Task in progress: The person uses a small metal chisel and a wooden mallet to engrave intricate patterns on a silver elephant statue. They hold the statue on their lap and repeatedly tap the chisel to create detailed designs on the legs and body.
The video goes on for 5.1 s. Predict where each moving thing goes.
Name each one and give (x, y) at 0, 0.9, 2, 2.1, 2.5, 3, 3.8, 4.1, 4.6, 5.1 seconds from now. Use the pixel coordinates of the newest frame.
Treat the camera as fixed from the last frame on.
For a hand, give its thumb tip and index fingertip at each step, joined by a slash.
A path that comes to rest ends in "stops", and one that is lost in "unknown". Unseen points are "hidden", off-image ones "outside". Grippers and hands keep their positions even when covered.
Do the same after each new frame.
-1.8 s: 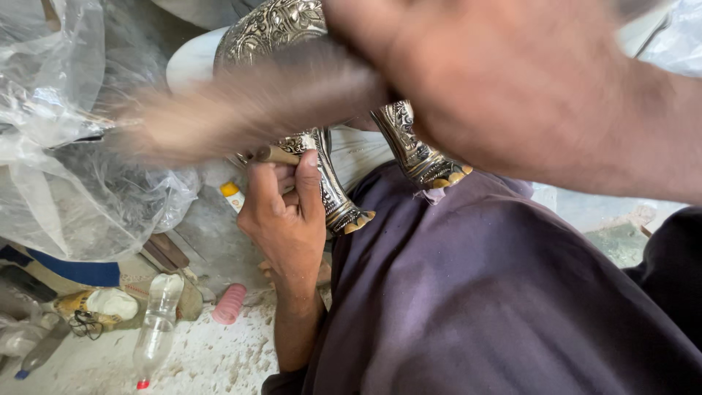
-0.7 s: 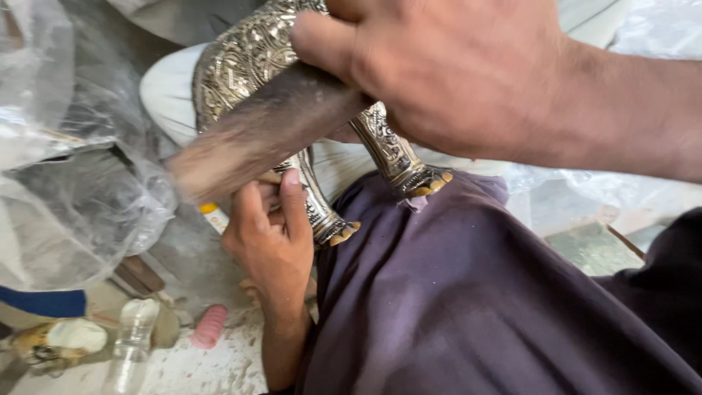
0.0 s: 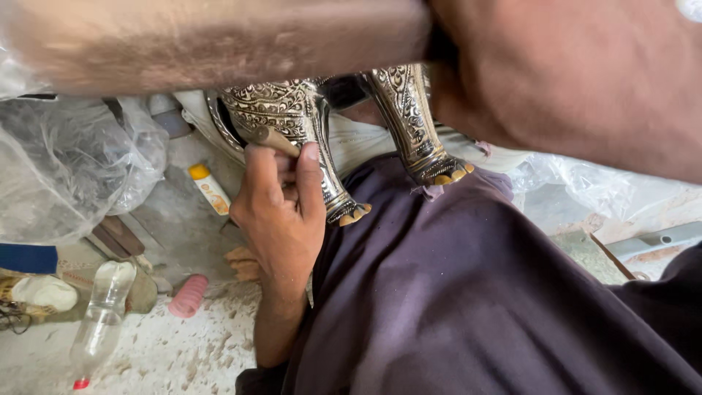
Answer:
silver elephant statue: (302, 99) (302, 99) (302, 99) (302, 99) (302, 99) (290, 72) (306, 93) (248, 108) (274, 78) (168, 189)
wooden mallet stick: (252, 38) hidden hidden outside (588, 152) hidden hidden hidden hidden hidden
small metal chisel: (280, 143) (297, 163) (162, 231) (154, 227) (177, 204) (205, 217) (154, 64) (120, 119) (279, 184) (233, 200)
left hand: (312, 151)/(293, 161) (318, 160)/(299, 170) (188, 213)/(161, 217) (172, 205)/(149, 211) (206, 204)/(195, 199) (220, 214)/(227, 210) (161, 74)/(173, 78) (133, 130)/(160, 122) (289, 194)/(291, 175) (246, 203)/(252, 200)

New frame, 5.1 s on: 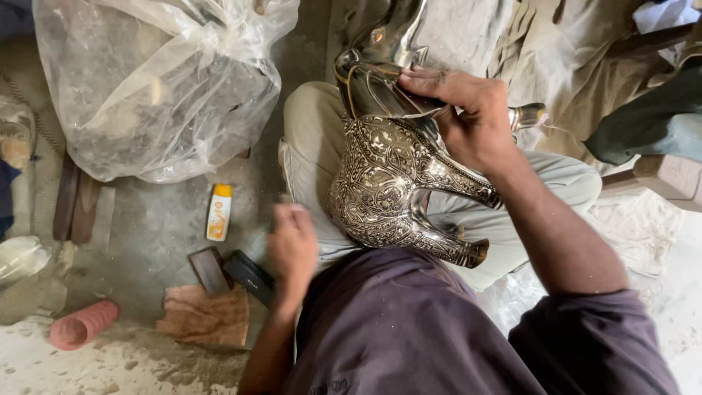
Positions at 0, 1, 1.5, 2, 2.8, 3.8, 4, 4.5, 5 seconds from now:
silver elephant statue: (389, 154) (415, 175) stops
small metal chisel: (285, 203) (375, 105) outside (536, 11) (482, 126) (475, 107) (491, 110) (487, 98) (494, 100)
rectangular sharpening stone: (209, 271) (203, 277) (528, 30) (496, 52) (473, 68) (473, 81) (476, 84) (479, 95) (478, 81)
left hand: (298, 209)/(295, 211) (230, 247)/(201, 251) (566, 20)/(508, 11) (507, 17)/outside (420, 71)/(423, 61) (431, 67)/(445, 52) (433, 64)/(433, 67) (445, 73)/(436, 67) (436, 66)/(432, 68)
right hand: (421, 94)/(394, 78) (590, 275)/(605, 269) (488, 130)/(576, 67) (457, 119)/(489, 64) (495, 150)/(493, 118) (490, 121)/(490, 101) (498, 112)/(493, 98) (502, 107)/(499, 101) (504, 102)/(500, 93)

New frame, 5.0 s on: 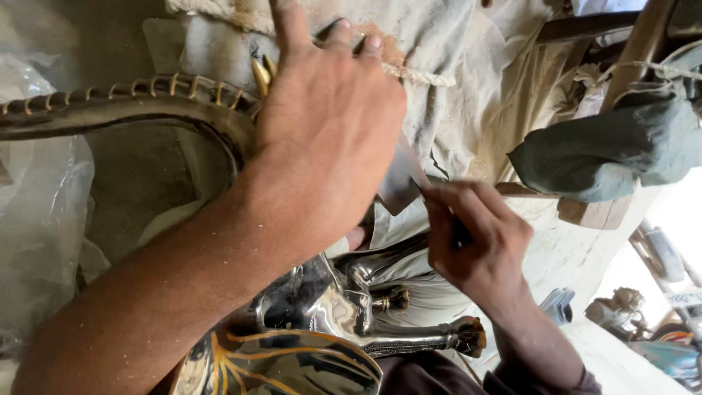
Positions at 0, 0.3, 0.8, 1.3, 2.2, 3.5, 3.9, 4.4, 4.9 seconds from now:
small metal chisel: (421, 189) (411, 159) (429, 191) (428, 189) hidden hidden (446, 225) hidden hidden
rectangular sharpening stone: (400, 178) (395, 179) (406, 180) (417, 187) (410, 199) (409, 194) (424, 201) hidden hidden
left hand: (347, 120)/(342, 120) (357, 113)/(346, 118) (365, 103)/(354, 102) (374, 125)/(351, 119) (393, 126)/(349, 94) (398, 113)/(372, 101) (375, 156)/(370, 130) (385, 170)/(376, 124) (404, 137)/(357, 129)
right hand: (434, 191)/(429, 185) (426, 180)/(421, 174) (438, 190)/(436, 185) (438, 190)/(436, 185) (438, 162)/(433, 165) (430, 158)/(424, 149) (443, 229)/(451, 207) (440, 218)/(441, 206) (437, 198)/(435, 192)

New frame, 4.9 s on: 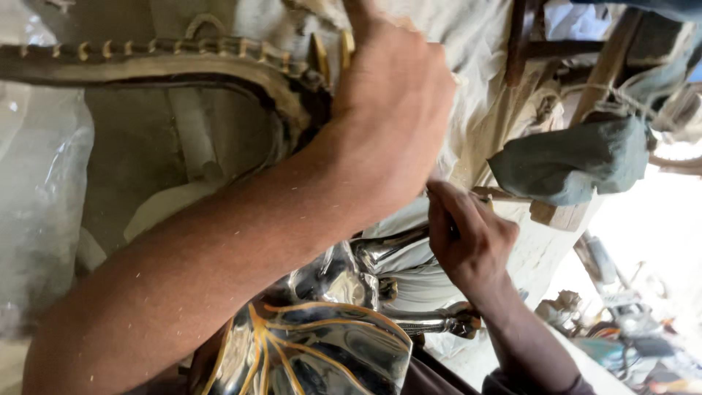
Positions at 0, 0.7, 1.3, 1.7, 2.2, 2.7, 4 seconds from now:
small metal chisel: hidden hidden hidden hidden hidden (457, 186) (453, 202)
left hand: (405, 120)/(363, 108) (413, 119)/(374, 98) (409, 108)/(372, 94) (417, 113)/(380, 81) (429, 123)/(390, 76) (422, 170)/(391, 103) (405, 161)/(388, 104)
right hand: (436, 181)/(435, 174) (454, 164)/(450, 159) (464, 164)/(458, 156) (453, 156)/(453, 150) (460, 152)/(456, 144) (454, 192)/(466, 170) (454, 202)/(460, 188)

